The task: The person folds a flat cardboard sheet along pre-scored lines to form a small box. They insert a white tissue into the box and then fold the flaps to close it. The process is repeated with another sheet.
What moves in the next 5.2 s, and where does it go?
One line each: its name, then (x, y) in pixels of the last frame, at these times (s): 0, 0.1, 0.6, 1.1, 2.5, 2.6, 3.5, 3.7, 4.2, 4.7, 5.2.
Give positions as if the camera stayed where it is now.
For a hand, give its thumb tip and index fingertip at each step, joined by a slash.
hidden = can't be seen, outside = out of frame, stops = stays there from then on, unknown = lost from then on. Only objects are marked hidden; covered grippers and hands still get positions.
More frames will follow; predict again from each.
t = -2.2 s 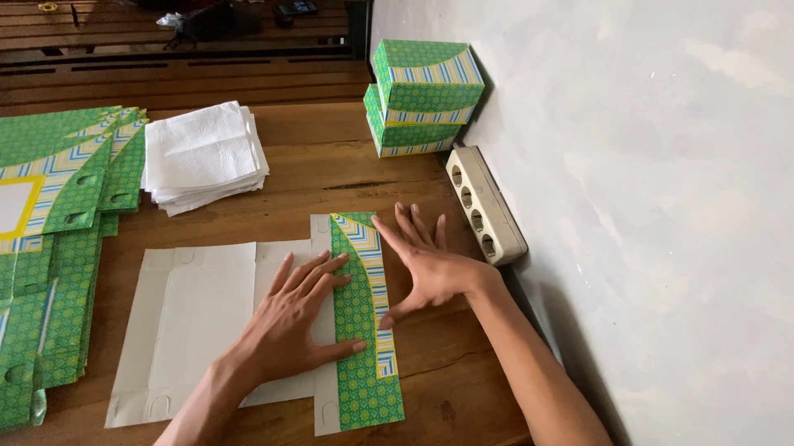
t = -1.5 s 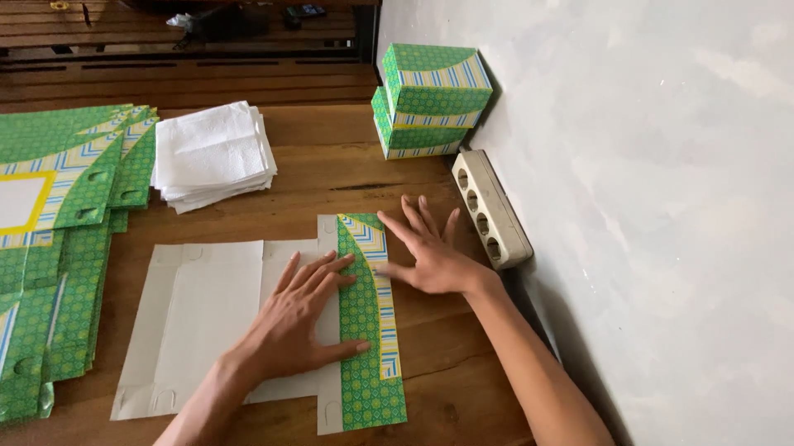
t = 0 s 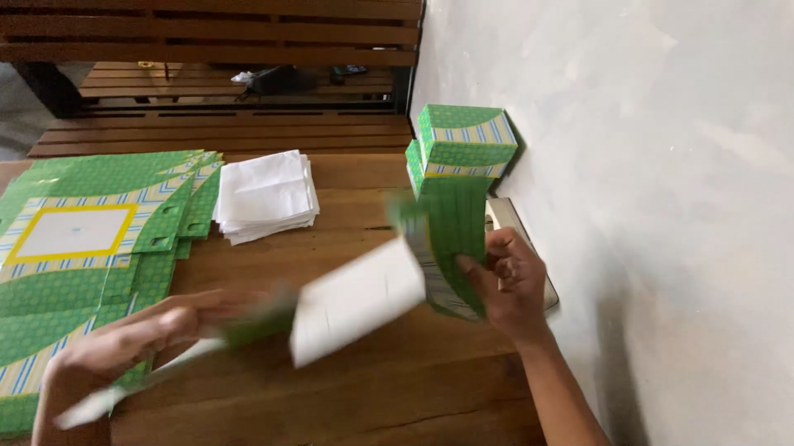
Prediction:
green patterned cardboard box sheet: (316, 316) (292, 294) (317, 344) (325, 362) (315, 364) stops
left hand: (187, 296)/(223, 286) (151, 280)/(190, 282) (126, 231)/(203, 261) (396, 386)/(387, 322) (391, 384)/(399, 328) (392, 386)/(399, 328) (396, 392)/(398, 327) stops
right hand: (463, 261)/(478, 260) (475, 252)/(491, 248) (460, 300)/(463, 286) (449, 315)/(466, 338) (419, 300)/(413, 270) (418, 303)/(413, 269) (416, 408)/(402, 277) (417, 408)/(400, 279) (421, 303)/(436, 249) (421, 308)/(438, 252) (419, 379)/(426, 260)

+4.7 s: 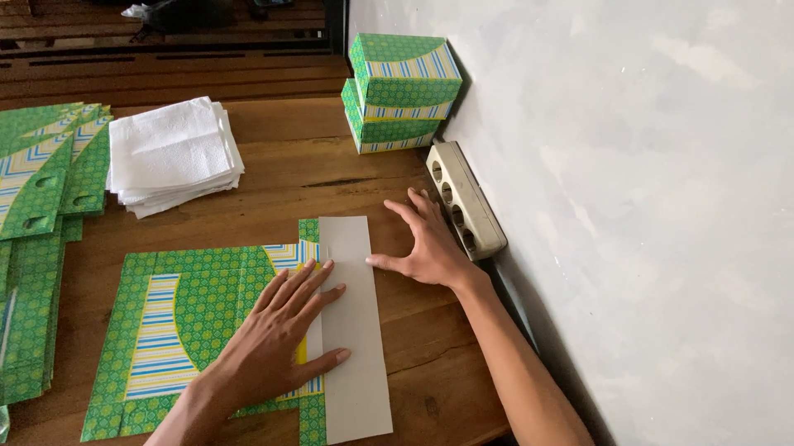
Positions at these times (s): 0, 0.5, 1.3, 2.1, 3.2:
left hand: (347, 352)/(346, 288) (348, 353)/(345, 288) (348, 352)/(346, 288) (348, 352)/(346, 288) (345, 346)/(323, 264)
right hand: (370, 264)/(384, 203) (371, 337)/(370, 212) (367, 265)/(376, 202) (369, 346)/(358, 222) (360, 263)/(347, 226)

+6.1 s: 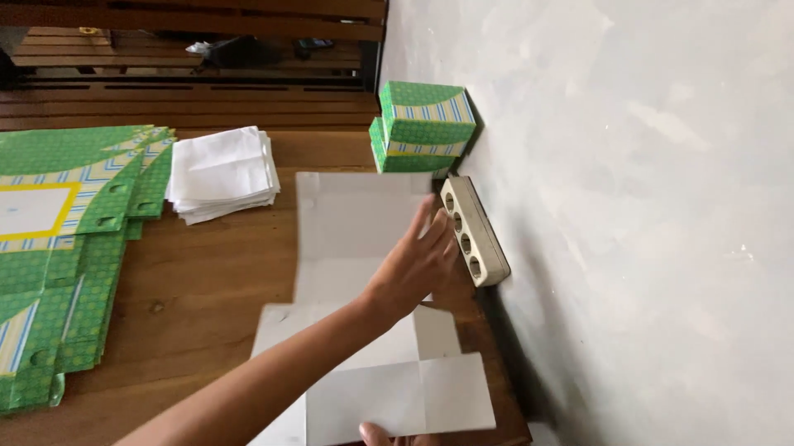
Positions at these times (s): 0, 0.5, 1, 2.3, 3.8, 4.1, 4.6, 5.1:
left hand: (440, 258)/(449, 238) (413, 361)/(399, 295) (404, 369)/(402, 299) (388, 413)/(399, 302) stops

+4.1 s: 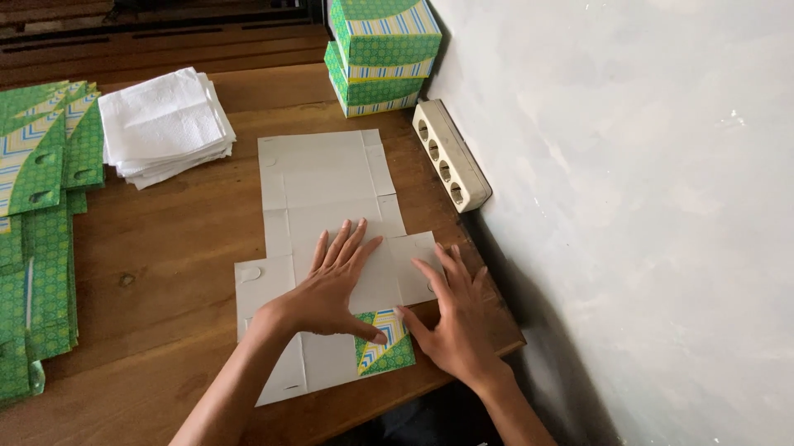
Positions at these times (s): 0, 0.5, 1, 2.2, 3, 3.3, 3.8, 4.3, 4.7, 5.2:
green patterned cardboard box sheet: (335, 256) (334, 258) (338, 260) (335, 260) (336, 244) (335, 243) (327, 242) (329, 244) stops
left hand: (384, 343)/(381, 238) (383, 344)/(380, 238) (388, 346)/(382, 238) (240, 398)/(248, 368) (325, 387)/(320, 327) (359, 390)/(343, 316) (356, 348)/(345, 285) (293, 314)/(262, 314) (322, 331)/(292, 302) (322, 340)/(302, 300)
right hand: (398, 308)/(413, 261) (402, 315)/(410, 274) (404, 348)/(408, 308) (368, 327)/(347, 293) (369, 321)/(351, 287) (370, 314)/(349, 284) (348, 344)/(343, 286) (355, 341)/(344, 290) (346, 338)/(345, 280) (345, 337)/(343, 280)

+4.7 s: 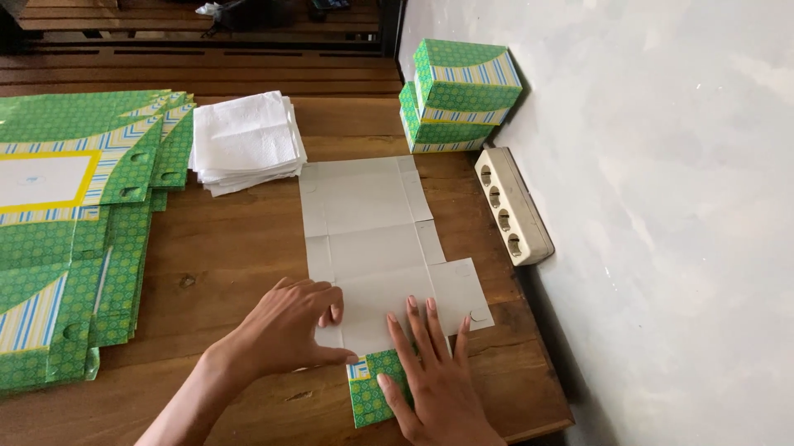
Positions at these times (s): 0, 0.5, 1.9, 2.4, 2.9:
left hand: (356, 362)/(331, 326) (355, 372)/(341, 327) (356, 367)/(370, 318) (357, 379)/(368, 324) (372, 428)/(376, 324)

